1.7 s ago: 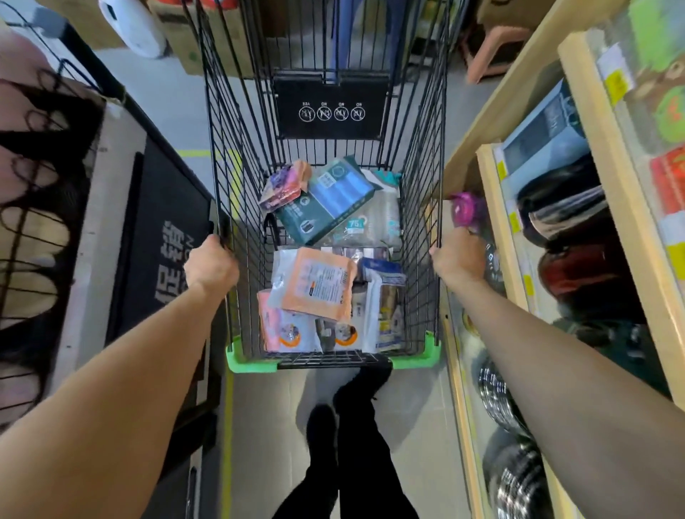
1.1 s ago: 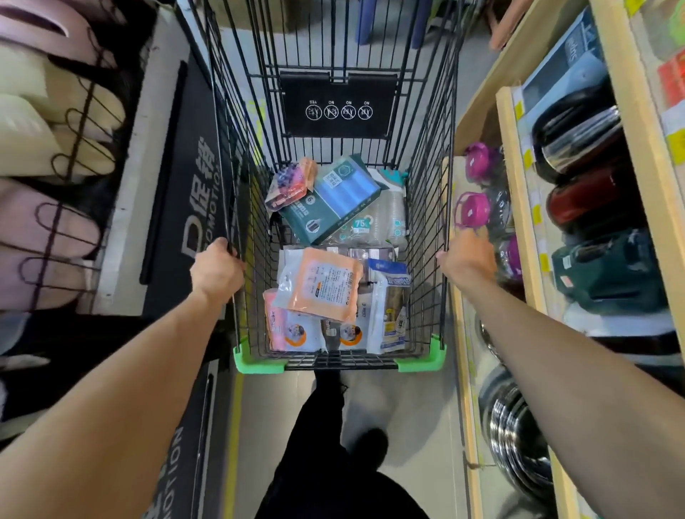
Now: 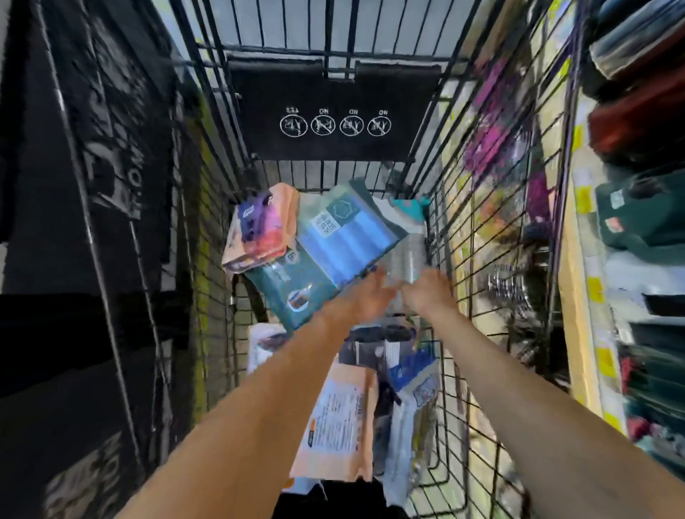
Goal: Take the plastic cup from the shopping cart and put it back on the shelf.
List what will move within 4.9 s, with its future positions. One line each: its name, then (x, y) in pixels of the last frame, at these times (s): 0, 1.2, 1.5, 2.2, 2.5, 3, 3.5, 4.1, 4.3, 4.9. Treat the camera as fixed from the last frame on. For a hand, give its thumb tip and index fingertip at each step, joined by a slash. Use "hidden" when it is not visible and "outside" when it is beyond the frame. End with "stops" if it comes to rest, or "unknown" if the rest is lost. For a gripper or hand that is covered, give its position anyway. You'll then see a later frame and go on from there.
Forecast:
pack of clear plastic cups: (401, 246) (397, 202) (395, 174) (407, 203) (436, 184) outside hidden hidden hidden outside
pack of clear plastic cups: hidden (337, 267) (336, 263) (349, 259) (365, 271) (429, 337) hidden hidden hidden hidden
left hand: (389, 292)/(384, 281) (330, 286)/(326, 287) (337, 273)/(302, 264) (342, 243)/(323, 256) (356, 255)/(343, 267) (417, 289)/(359, 277) unknown
right hand: (401, 283)/(414, 280) (394, 227)/(423, 215) (397, 201)/(433, 184) (405, 228)/(445, 207) (436, 208)/(491, 181) outside unknown

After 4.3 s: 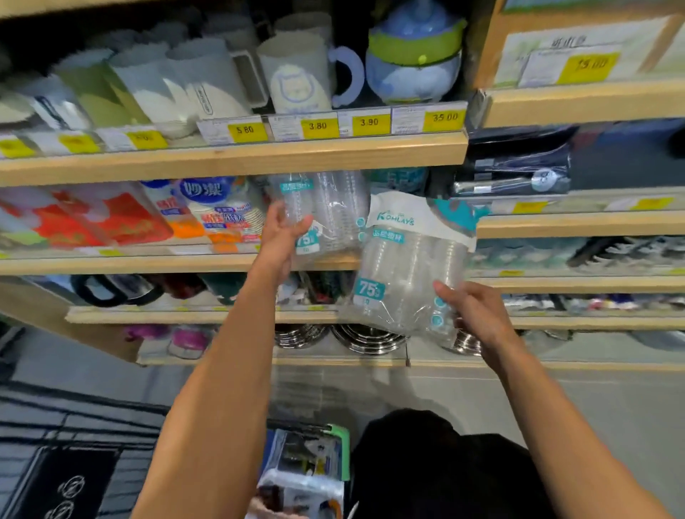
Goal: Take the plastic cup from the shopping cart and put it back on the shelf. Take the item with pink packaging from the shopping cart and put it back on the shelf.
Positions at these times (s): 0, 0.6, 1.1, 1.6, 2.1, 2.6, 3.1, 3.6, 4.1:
black wire shopping cart: (118, 471) (118, 471) (118, 471) (118, 471) (118, 471) (118, 471) outside outside outside
pack of clear plastic cups: (410, 268) (414, 262) (397, 220) (389, 208) (393, 206) (401, 202) stops
pack of clear plastic cups: (321, 209) (311, 203) (308, 207) (304, 198) (312, 205) stops
left hand: (314, 224)/(293, 202) (305, 221)/(278, 217) (309, 209)/(280, 210) (327, 202)/(317, 210) (314, 228)/(314, 246) (261, 350)/(270, 367) outside outside outside
right hand: (437, 284)/(446, 301) (427, 280)/(448, 281) (415, 223)/(434, 228) (410, 196)/(420, 196) (405, 222)/(437, 199) (319, 331)/(314, 327) (319, 423)/(319, 419) (401, 441)/(402, 429) (542, 447)/(535, 431)

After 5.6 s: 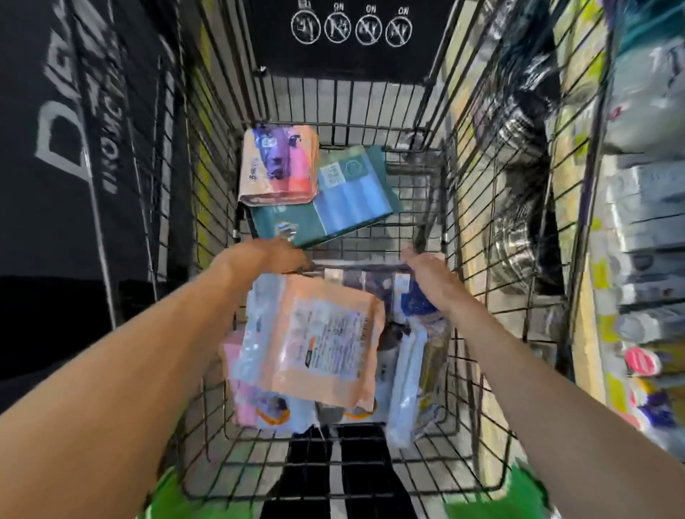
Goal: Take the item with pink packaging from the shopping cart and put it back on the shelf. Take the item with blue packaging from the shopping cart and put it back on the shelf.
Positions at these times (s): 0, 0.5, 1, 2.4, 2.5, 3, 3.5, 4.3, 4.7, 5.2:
pink and pale blue garbage bag pack: (353, 264) (343, 271) (335, 269) hidden hidden hidden hidden hidden hidden hidden
left hand: (312, 265)/(291, 273) (298, 280)/(278, 295) (289, 270)/(283, 286) unknown
right hand: (401, 245)/(400, 263) (402, 269)/(404, 277) (391, 270)/(402, 278) unknown

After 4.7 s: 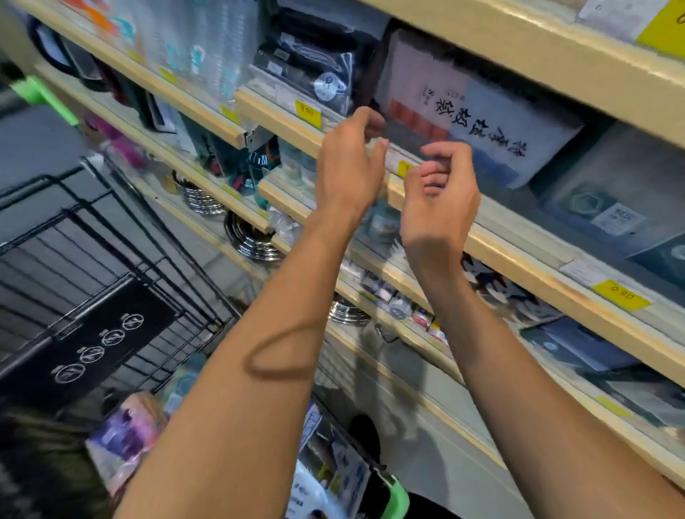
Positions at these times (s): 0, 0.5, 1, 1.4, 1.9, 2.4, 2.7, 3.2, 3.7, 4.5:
teal and blue garbage bag pack: (196, 396) (196, 396) (196, 396) (194, 396) (200, 397) (226, 364) (215, 343) (365, 223) (553, 203) (667, 233)
left hand: (385, 141)/(381, 127) (82, 406)/(92, 392) (131, 462)/(109, 476) (135, 492)/(139, 506) (136, 470)/(160, 481) (158, 416)/(170, 413) (142, 361)/(156, 364) (275, 246)/(264, 213) (467, 196)/(458, 162) (573, 201)/(536, 188)
right hand: (420, 171)/(424, 154) (148, 344)/(148, 355) (205, 407)/(210, 399) (199, 398)/(211, 382) (195, 405)/(207, 393) (217, 367)/(231, 357) (208, 359)/(228, 356) (406, 259)/(437, 273) (620, 280)/(645, 242) outside

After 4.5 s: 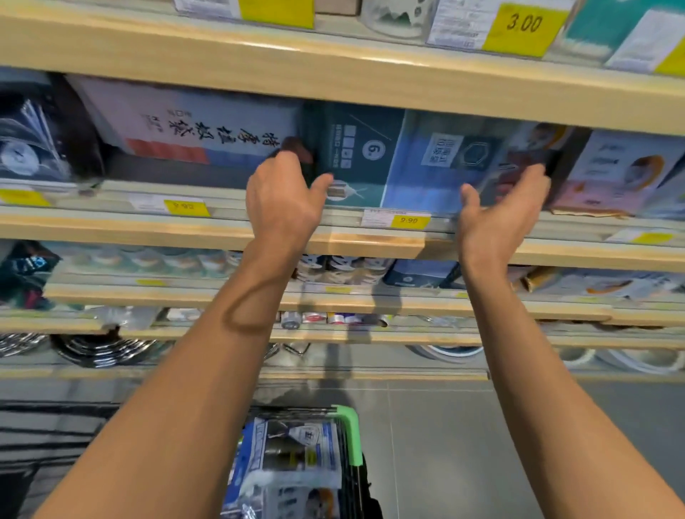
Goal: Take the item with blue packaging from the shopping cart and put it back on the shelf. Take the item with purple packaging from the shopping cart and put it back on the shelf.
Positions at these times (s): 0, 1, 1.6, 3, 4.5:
purple multipack of bag rolls: hidden outside outside (119, 271) (197, 151)
left hand: (328, 168)/(298, 169) outside outside (31, 324)/outside (168, 183)/(157, 161)
right hand: (466, 185)/(503, 173) (250, 512)/(254, 515) (239, 476)/(252, 442) (230, 258)/(270, 232) (253, 189)/(249, 173)

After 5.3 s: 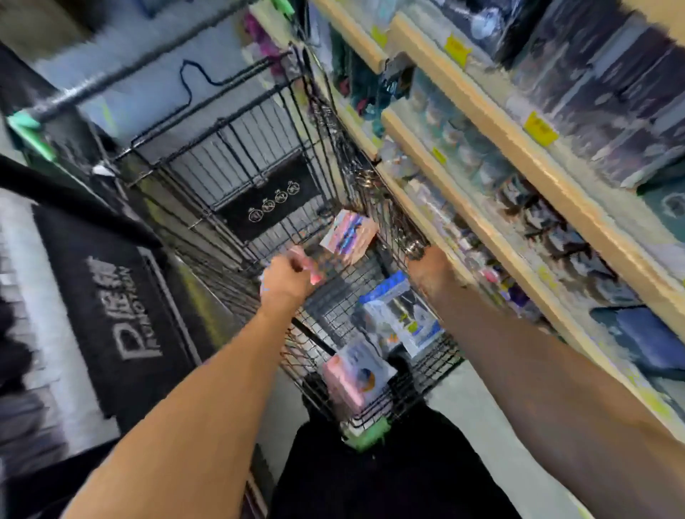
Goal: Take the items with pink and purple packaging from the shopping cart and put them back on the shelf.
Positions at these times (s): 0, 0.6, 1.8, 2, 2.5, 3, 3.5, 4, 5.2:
black wire shopping cart: (321, 268) (324, 301) outside outside outside stops
peach pouch with pink and purple rolls: (302, 265) (302, 265) (302, 265) (302, 265) (302, 265) (380, 458) (383, 438) (378, 429) (684, 394)
peach pouch with pink and purple rolls: (349, 235) (349, 235) (349, 235) (349, 235) (349, 235) (452, 388) (456, 413) (467, 420) outside
left hand: (305, 275)/(310, 272) (298, 422)/(288, 407) outside outside outside outside (413, 490)/(400, 490) outside outside
right hand: (412, 263)/(416, 265) (424, 313)/(426, 292) outside outside outside (486, 457)/(483, 446) (483, 489)/(491, 475) outside outside

